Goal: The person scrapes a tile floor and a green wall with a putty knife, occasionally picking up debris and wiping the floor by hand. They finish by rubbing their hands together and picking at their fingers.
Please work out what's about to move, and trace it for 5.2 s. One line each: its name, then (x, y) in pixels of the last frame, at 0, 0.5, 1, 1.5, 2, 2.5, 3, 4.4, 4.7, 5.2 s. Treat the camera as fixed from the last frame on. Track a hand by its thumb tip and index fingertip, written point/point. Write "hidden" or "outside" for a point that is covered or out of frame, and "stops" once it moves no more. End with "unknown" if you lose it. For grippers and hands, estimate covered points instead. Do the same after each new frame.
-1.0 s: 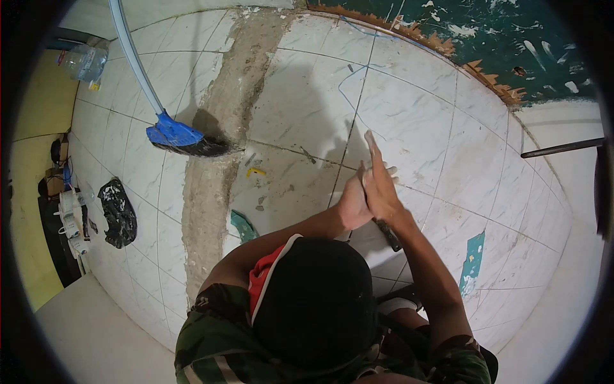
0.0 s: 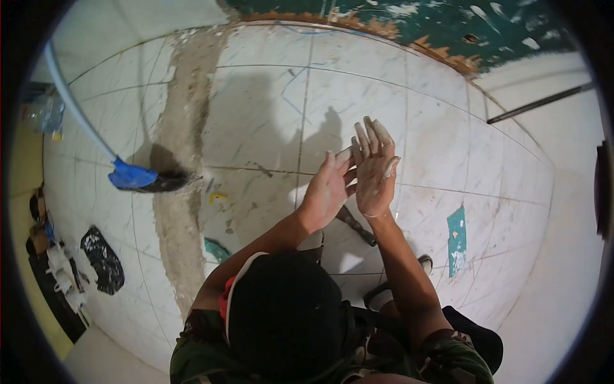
left hand: (330, 149)/(364, 147) (370, 176)/(373, 155) (373, 154)/(380, 149) (349, 138)/(361, 157) (360, 149)/(370, 165) (377, 162)/(386, 156) (380, 167)/(388, 164) (375, 166)/(376, 165) stops
right hand: (399, 161)/(377, 122) (436, 168)/(409, 127) (437, 157)/(392, 127) (422, 158)/(376, 132) (423, 157)/(381, 131) unknown

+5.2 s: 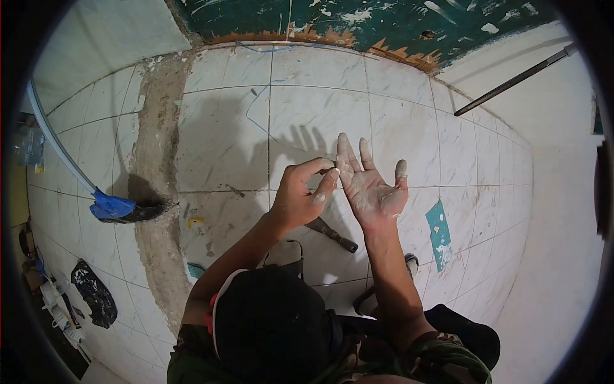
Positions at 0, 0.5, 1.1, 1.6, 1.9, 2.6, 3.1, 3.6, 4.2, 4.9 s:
putty knife with dark handle: (331, 232) (331, 232) (331, 232) (331, 232) (331, 232) (331, 232) (344, 237) (390, 228) (395, 196) (376, 208)
left hand: (333, 173)/(336, 175) (332, 175)/(336, 177) (333, 175)/(337, 176) (334, 173)/(336, 178) (350, 176)/(352, 181) (359, 182)/(360, 188) (334, 175)/(337, 179) (349, 192)/(353, 195) (356, 200)/(358, 202) (354, 206)/(357, 207)

